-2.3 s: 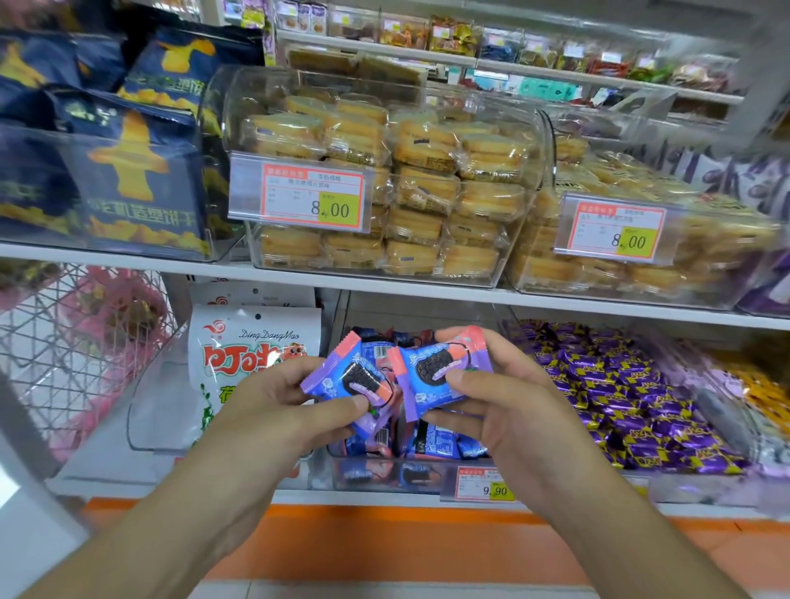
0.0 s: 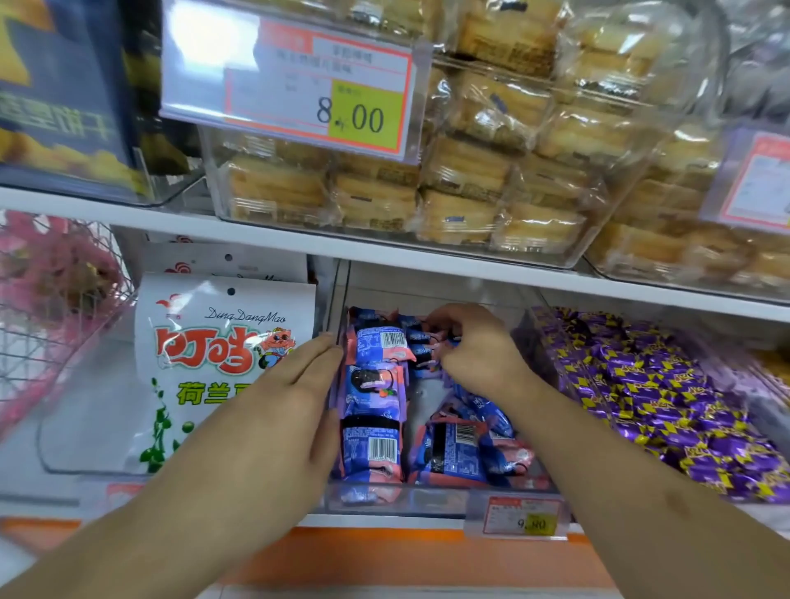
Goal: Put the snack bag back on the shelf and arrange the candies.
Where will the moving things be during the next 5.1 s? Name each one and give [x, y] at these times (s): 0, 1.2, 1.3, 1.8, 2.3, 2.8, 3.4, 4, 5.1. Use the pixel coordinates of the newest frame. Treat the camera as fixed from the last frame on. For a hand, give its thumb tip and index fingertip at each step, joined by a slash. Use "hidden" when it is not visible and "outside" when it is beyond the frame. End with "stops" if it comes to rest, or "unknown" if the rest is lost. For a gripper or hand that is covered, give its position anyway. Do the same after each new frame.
blue and pink cookie packet: [380, 346] [392, 350] [409, 343] [428, 357] [426, 374] [426, 374] [426, 374] hidden hidden
blue and pink cookie packet: [451, 451] [451, 451] [451, 451] [451, 451] [451, 451] [443, 447] [475, 393] [495, 373] [455, 405]
blue and pink cookie packet: hidden hidden hidden hidden hidden hidden hidden [436, 420] [370, 380]
left hand: [341, 390]/[353, 308] [377, 379]/[371, 372] [364, 385]/[365, 342] [343, 382]/[352, 311] [338, 386]/[348, 316] [337, 385]/[343, 314] [341, 385]/[342, 314] [410, 420]/[408, 362] [388, 395]/[382, 371]
right hand: [449, 348]/[430, 326] [410, 354]/[397, 335] [427, 350]/[428, 328] [434, 361]/[432, 342] [444, 345]/[439, 341] [442, 474]/[435, 396] [470, 423]/[460, 353] [475, 449]/[467, 371] [436, 420]/[459, 381]

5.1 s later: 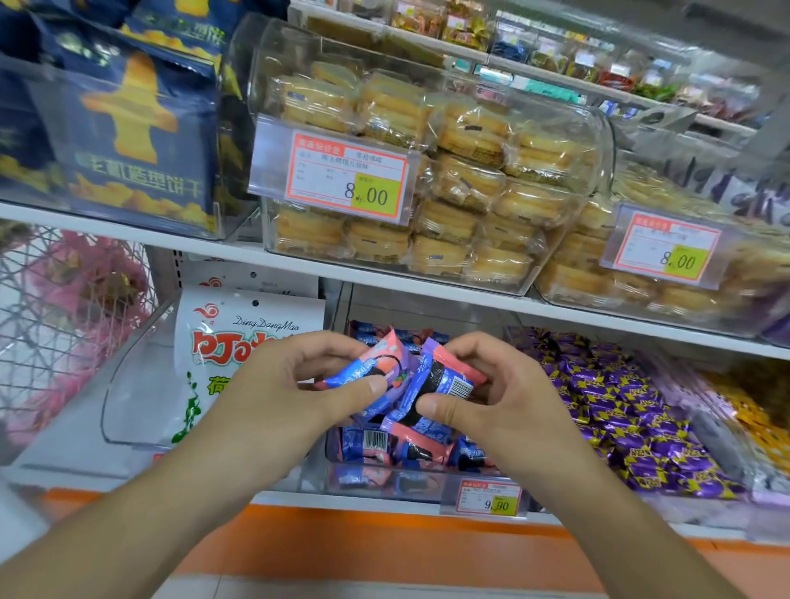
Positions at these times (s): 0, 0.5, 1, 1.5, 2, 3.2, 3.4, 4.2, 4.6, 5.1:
blue and pink cookie packet: [432, 395] [403, 370] [401, 361] [413, 361] [379, 376] [351, 370] [361, 370] [355, 370] [361, 367] [336, 357]
blue and pink cookie packet: [369, 373] [351, 366] [347, 362] [345, 352] hidden hidden hidden hidden hidden hidden
blue and pink cookie packet: hidden hidden hidden hidden hidden [427, 402] [429, 387] [417, 370] [431, 373] [425, 380]
left hand: [382, 384]/[378, 367] [380, 363]/[375, 352] [383, 388]/[369, 350] [342, 351]/[353, 346] [383, 390]/[375, 370] [353, 380]/[351, 363] [363, 379]/[350, 365] [367, 379]/[337, 373] [369, 374]/[355, 361] [339, 364]/[329, 355]
right hand: [417, 404]/[436, 376] [391, 402]/[408, 367] [395, 395]/[425, 341] [425, 390]/[428, 353] [415, 403]/[419, 363] [428, 404]/[438, 393] [432, 387]/[437, 363] [412, 386]/[416, 351] [428, 397]/[427, 334] [430, 393]/[431, 374]

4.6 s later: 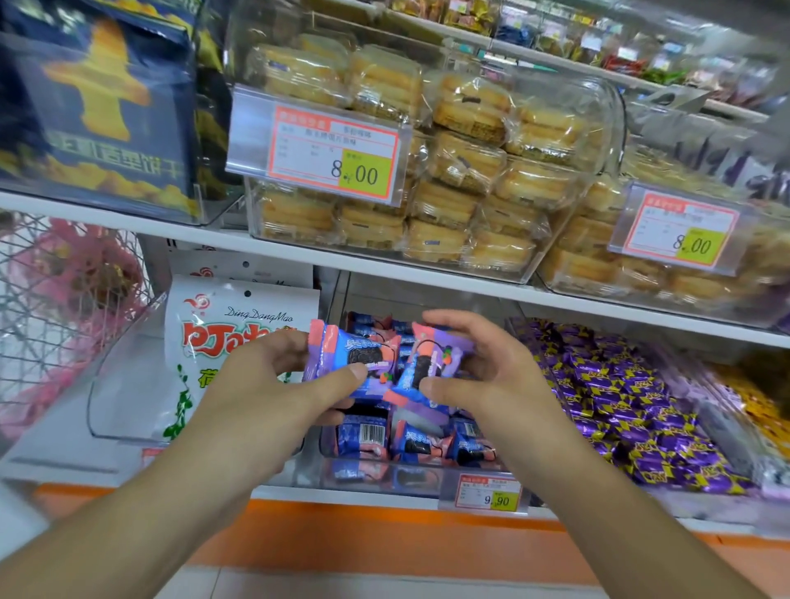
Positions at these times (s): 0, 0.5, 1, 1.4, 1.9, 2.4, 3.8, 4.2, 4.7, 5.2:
blue and pink cookie packet: [354, 359] [329, 349] [324, 353] [329, 357] [395, 371] [419, 390] [414, 399] hidden hidden hidden
blue and pink cookie packet: hidden hidden hidden hidden [338, 356] [323, 355] [353, 378] [406, 371] [419, 406] [425, 403]
blue and pink cookie packet: [428, 366] [424, 373] [417, 385] [422, 378] hidden hidden hidden hidden hidden hidden
left hand: [363, 366]/[349, 353] [332, 356]/[322, 346] [327, 361]/[317, 348] [333, 367]/[323, 351] [350, 367]/[342, 353] [323, 361]/[321, 352] [352, 378]/[351, 372] [366, 389]/[369, 357] [341, 392]/[344, 329] [337, 393]/[342, 332]
right hand: [426, 390]/[424, 324] [429, 386]/[430, 366] [420, 399]/[420, 381] [433, 385]/[427, 369] [414, 387]/[422, 363] [426, 403]/[428, 390] [439, 408]/[415, 401] [425, 382]/[425, 360] [433, 424]/[429, 408] [445, 407]/[440, 400]

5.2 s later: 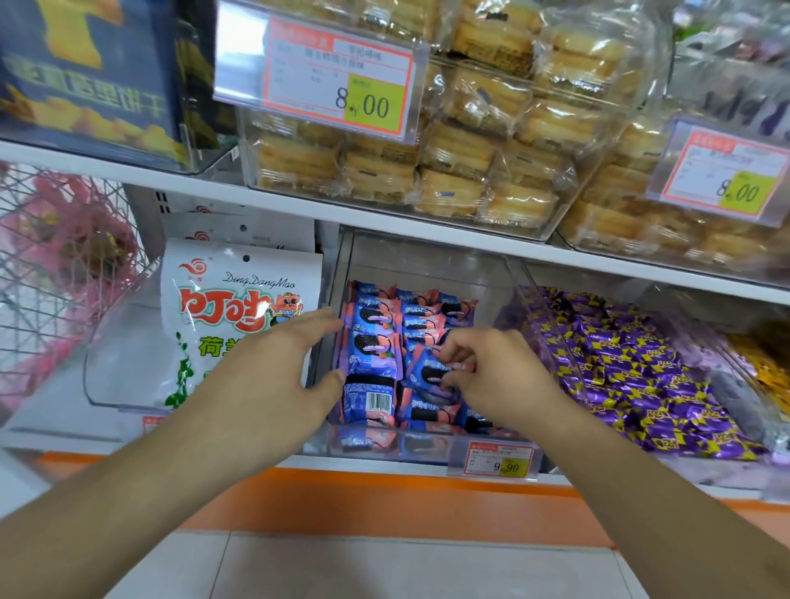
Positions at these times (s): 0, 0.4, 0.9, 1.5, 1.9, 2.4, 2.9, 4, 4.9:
blue and pink cookie packet: [432, 372] [423, 389] [430, 390] stops
blue and pink cookie packet: hidden hidden [467, 367] [467, 367] [467, 367] [475, 368] [519, 338] [514, 338] [533, 349]
blue and pink cookie packet: hidden hidden [462, 336] [477, 332] [472, 335] [484, 343] [506, 309] [482, 315] [531, 324]
left hand: [343, 360]/[347, 297] [341, 360]/[348, 300] [345, 358]/[355, 303] [480, 347]/[481, 314] [477, 362]/[462, 323] [488, 379]/[478, 334] [529, 347]/[510, 316] [472, 298]/[485, 302] [521, 383]/[508, 330]
right hand: [453, 375]/[448, 368] [445, 394]/[429, 383] [522, 361]/[501, 346] [534, 366]/[528, 327] [537, 361]/[531, 324] [545, 363]/[532, 333] [505, 361]/[524, 324] [500, 356]/[513, 319] [520, 375]/[524, 306]

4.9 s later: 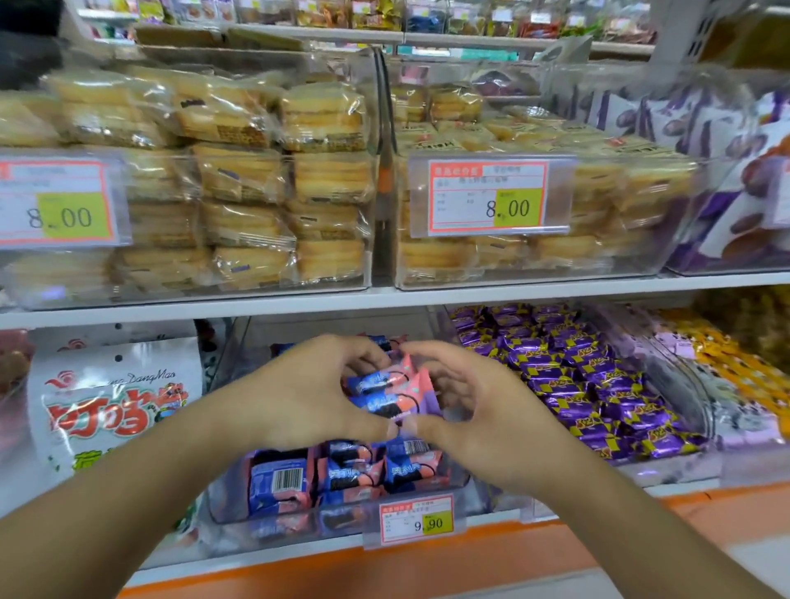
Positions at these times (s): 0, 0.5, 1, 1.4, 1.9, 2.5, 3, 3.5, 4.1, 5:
blue and pink cookie packet: [395, 400] [405, 365] [403, 376] [400, 376] [394, 370] stops
blue and pink cookie packet: [380, 377] [403, 346] [399, 355] [395, 355] stops
blue and pink cookie packet: [409, 448] [409, 448] [409, 448] [409, 448] [413, 442] [392, 377] [349, 390] [332, 385] [352, 396] [402, 383]
left hand: [402, 436]/[395, 375] [404, 380]/[403, 338] [395, 381]/[392, 349] [412, 401]/[411, 378] [417, 443]/[416, 426] [374, 373]/[369, 358] [336, 354]/[360, 377] [323, 386]/[341, 375] [347, 408]/[341, 385] [399, 391]/[401, 380]
right hand: [406, 424]/[402, 348] [447, 393]/[432, 339] [445, 396]/[429, 348] [450, 398]/[431, 359] [449, 398]/[434, 355] [430, 382]/[410, 352] [361, 398]/[375, 384] [363, 404]/[367, 375] [404, 407]/[397, 383] [457, 399]/[438, 374]

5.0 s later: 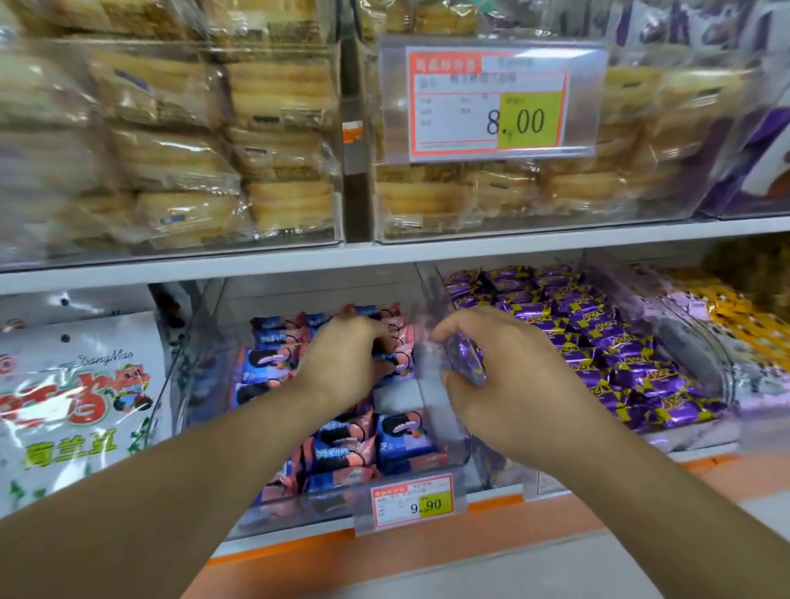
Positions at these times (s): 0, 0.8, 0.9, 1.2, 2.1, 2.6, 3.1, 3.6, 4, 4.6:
blue and pink cookie packet: [394, 356] hidden hidden hidden hidden hidden hidden [378, 360] [378, 360] hidden
blue and pink cookie packet: [405, 436] [394, 372] [397, 373] [398, 376] hidden hidden hidden [382, 378] [382, 378] hidden
blue and pink cookie packet: [413, 463] [413, 463] [413, 463] [413, 463] [404, 452] [408, 425] [400, 396] [391, 405] stops
blue and pink cookie packet: hidden hidden hidden hidden [260, 394] [260, 394] [260, 394] [260, 394] [247, 398] [331, 373]
left hand: [390, 365]/[393, 352] [399, 385]/[391, 358] [399, 389]/[393, 362] [405, 396]/[393, 364] [414, 438]/[416, 424] [424, 441]/[411, 410] [403, 399]/[401, 378] [291, 398]/[301, 337] [275, 416]/[274, 350] [367, 391]/[362, 355]
right hand: [453, 371]/[432, 344] [450, 370]/[433, 346] [450, 369]/[433, 346] [450, 372]/[433, 346] [454, 370]/[435, 344] [453, 369]/[436, 345] [453, 369]/[436, 346] [437, 372]/[416, 347] [407, 371]/[388, 342] [433, 362]/[414, 341]

